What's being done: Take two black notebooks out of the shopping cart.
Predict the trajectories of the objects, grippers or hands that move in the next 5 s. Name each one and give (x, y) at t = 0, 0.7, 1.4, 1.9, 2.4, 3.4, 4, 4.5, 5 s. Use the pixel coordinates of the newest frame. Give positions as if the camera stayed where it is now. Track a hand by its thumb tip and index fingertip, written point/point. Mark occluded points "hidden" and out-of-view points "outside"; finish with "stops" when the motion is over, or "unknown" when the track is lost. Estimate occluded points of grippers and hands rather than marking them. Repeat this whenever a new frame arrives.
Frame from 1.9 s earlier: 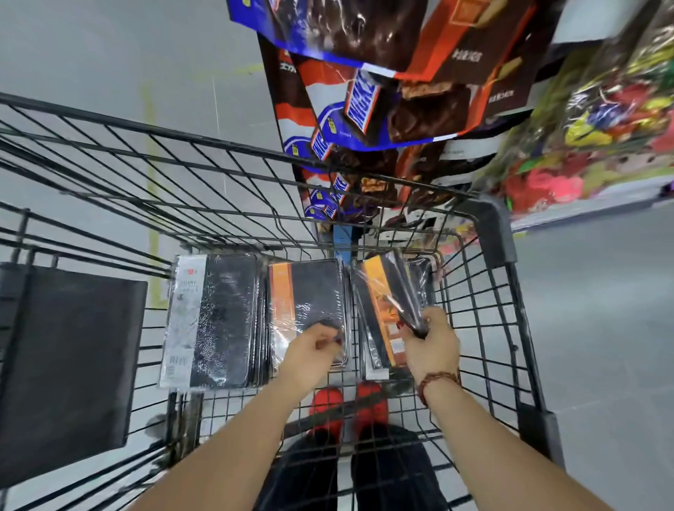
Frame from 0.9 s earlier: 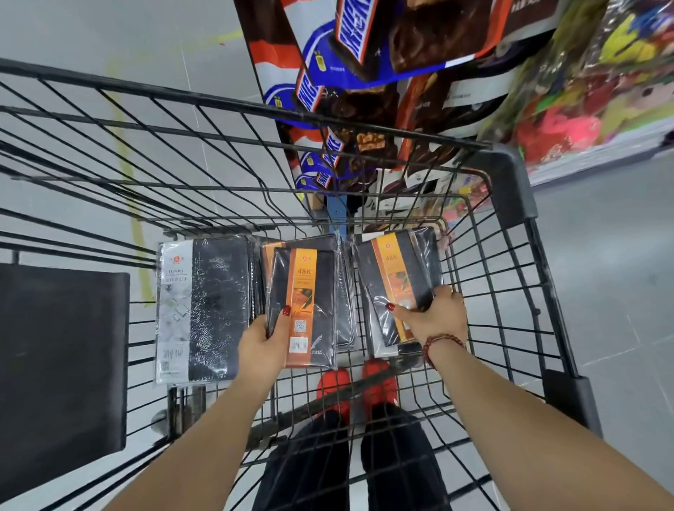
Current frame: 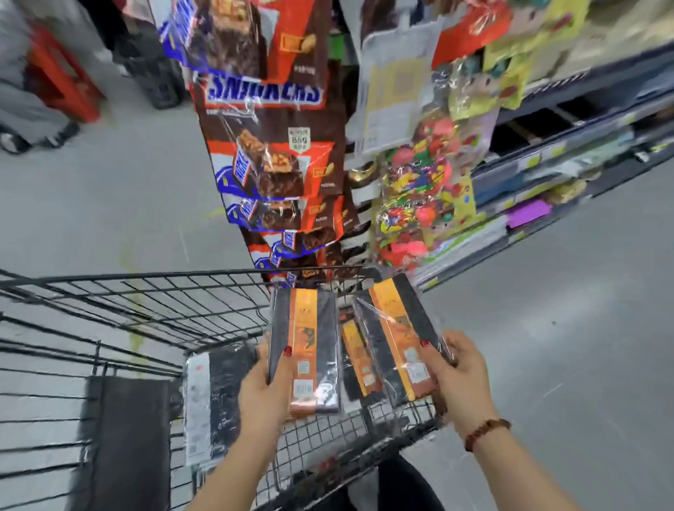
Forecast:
small black notebook with orange band: (304, 350) (661, 323) outside outside outside outside (659, 104) (650, 107) (640, 106)
small black notebook with orange band: (400, 338) outside outside outside outside outside (637, 102) (640, 95) (613, 99)
left hand: (290, 348)/(297, 359) (595, 307)/(592, 326) (662, 199)/(630, 221) (665, 146)/(661, 163) outside (662, 106)/(665, 112) (627, 127)/(631, 131) (624, 120)/(615, 138) (613, 120)/(606, 136)
right hand: (422, 347)/(429, 343) outside outside outside outside outside (643, 106)/(641, 107) (645, 114)/(636, 106) (620, 106)/(611, 107)

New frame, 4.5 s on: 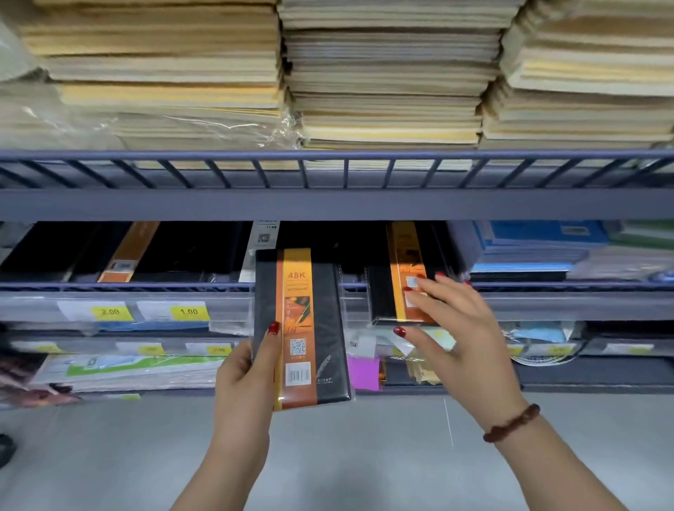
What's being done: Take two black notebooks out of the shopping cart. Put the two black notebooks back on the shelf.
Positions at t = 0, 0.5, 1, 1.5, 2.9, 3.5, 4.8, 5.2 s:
small black notebook with orange band: (301, 328) (297, 308) (319, 295) (385, 276) (416, 252) hidden hidden hidden
small black notebook with orange band: (409, 270) (392, 250) (394, 251) hidden hidden hidden hidden hidden
left hand: (280, 322)/(287, 350) (273, 306)/(282, 332) (294, 290)/(298, 329) (369, 286)/(362, 283) (263, 342)/(250, 281) unknown
right hand: (403, 326)/(405, 295) (405, 273)/(388, 267) (402, 280)/(391, 261) (406, 305)/(418, 258) (334, 351)/(319, 296) unknown

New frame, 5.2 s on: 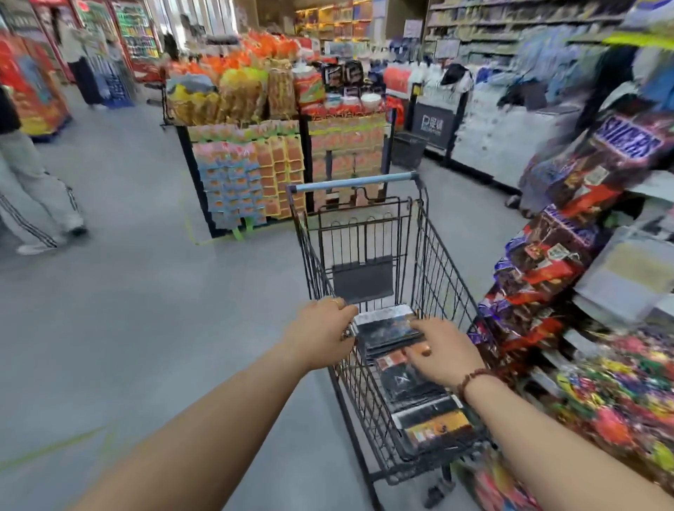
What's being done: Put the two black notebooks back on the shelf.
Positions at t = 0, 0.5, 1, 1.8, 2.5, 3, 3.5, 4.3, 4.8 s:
small black notebook with orange band: (436, 428) (436, 428) (436, 428) (436, 428) (435, 426) (436, 418) (421, 375) (399, 364) (399, 360)
large black notebook with white 25K band: (405, 416) (405, 416) (405, 416) (405, 416) (405, 416) (405, 416) (405, 416) (427, 420) (429, 405)
left hand: (354, 333)/(354, 311) (386, 282)/(391, 268) (417, 290)/(424, 289) (409, 354)/(422, 356) (405, 376)/(417, 376) (413, 380)/(419, 379) (428, 364)/(416, 367) (409, 354)/(393, 357) (408, 350)/(394, 355)
right hand: (403, 346)/(405, 321) (426, 302)/(430, 292) (439, 319)/(452, 318) (433, 396)/(451, 404) (425, 412)/(454, 443) (439, 414)/(447, 424) (436, 389)/(439, 394) (417, 417)/(444, 453) (435, 422)/(460, 426)

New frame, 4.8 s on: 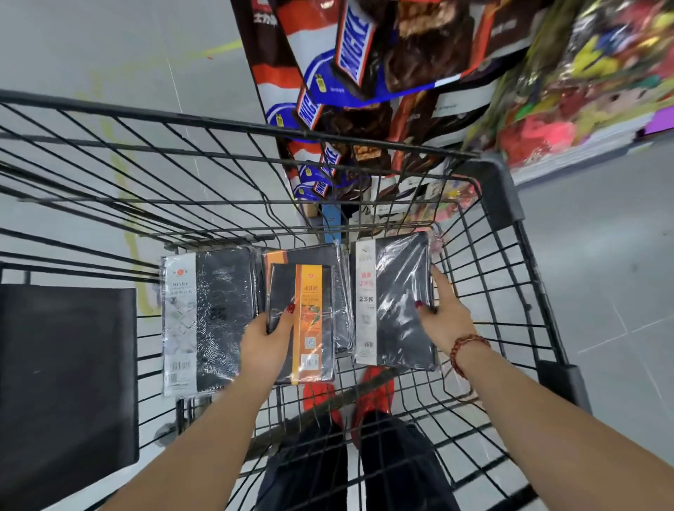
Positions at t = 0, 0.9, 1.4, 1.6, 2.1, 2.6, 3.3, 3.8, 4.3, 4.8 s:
small black notebook with orange band: (301, 322) (419, 359) hidden hidden outside outside outside outside outside outside
large black notebook with white 25K band: (395, 301) outside hidden hidden hidden outside outside outside outside outside
left hand: (292, 304)/(288, 328) (402, 362)/(395, 355) unknown

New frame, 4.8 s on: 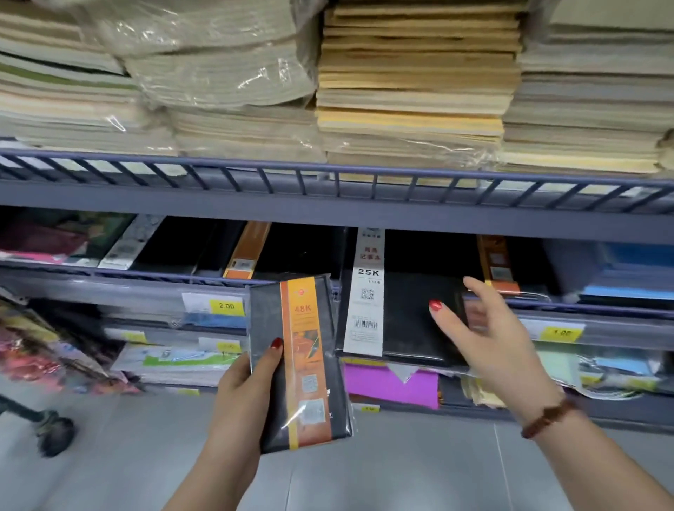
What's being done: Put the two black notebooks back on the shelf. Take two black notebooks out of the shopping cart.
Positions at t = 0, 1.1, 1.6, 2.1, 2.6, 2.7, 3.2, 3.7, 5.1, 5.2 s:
small black notebook with orange band: (300, 363) (279, 340) (363, 327) (503, 299) (541, 254) (537, 255) (540, 261) (599, 270) hidden hidden
large black notebook with white 25K band: (405, 295) (401, 256) (427, 256) (427, 256) (427, 256) (427, 256) (427, 256) (427, 256) hidden hidden
left hand: (281, 343)/(294, 349) (268, 321)/(281, 331) (343, 303)/(355, 315) (460, 327)/(434, 288) (509, 265)/(497, 242) (506, 269)/(492, 240) (492, 275)/(479, 243) (271, 342)/(254, 278) unknown
right hand: (429, 305)/(453, 273) (413, 279)/(395, 251) (396, 345)/(400, 296) (503, 327)/(504, 296) (526, 274)/(534, 249) (526, 275)/(536, 272) (522, 284)/(532, 244) (377, 346)/(372, 271) unknown

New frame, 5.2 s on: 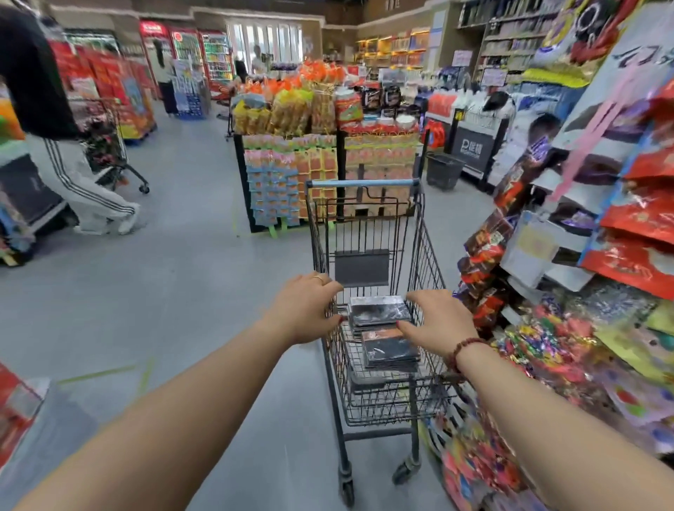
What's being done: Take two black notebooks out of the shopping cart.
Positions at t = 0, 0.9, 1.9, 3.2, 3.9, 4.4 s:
medium black notebook with orange edge band: (390, 348) (390, 348) (390, 348) (390, 352) (387, 315) (380, 315)
medium black notebook with orange edge band: hidden hidden hidden hidden (396, 331) (389, 350)
left hand: (345, 311)/(345, 280) (326, 239)/(336, 227) (384, 262)/(397, 262) (373, 320)/(391, 316) (389, 307)/(387, 309) (384, 308)/(382, 307)
right hand: (395, 317)/(403, 291) (351, 252)/(364, 242) (398, 274)/(408, 281) (387, 348)/(394, 361) (390, 323)/(397, 325) (383, 345)/(393, 373)

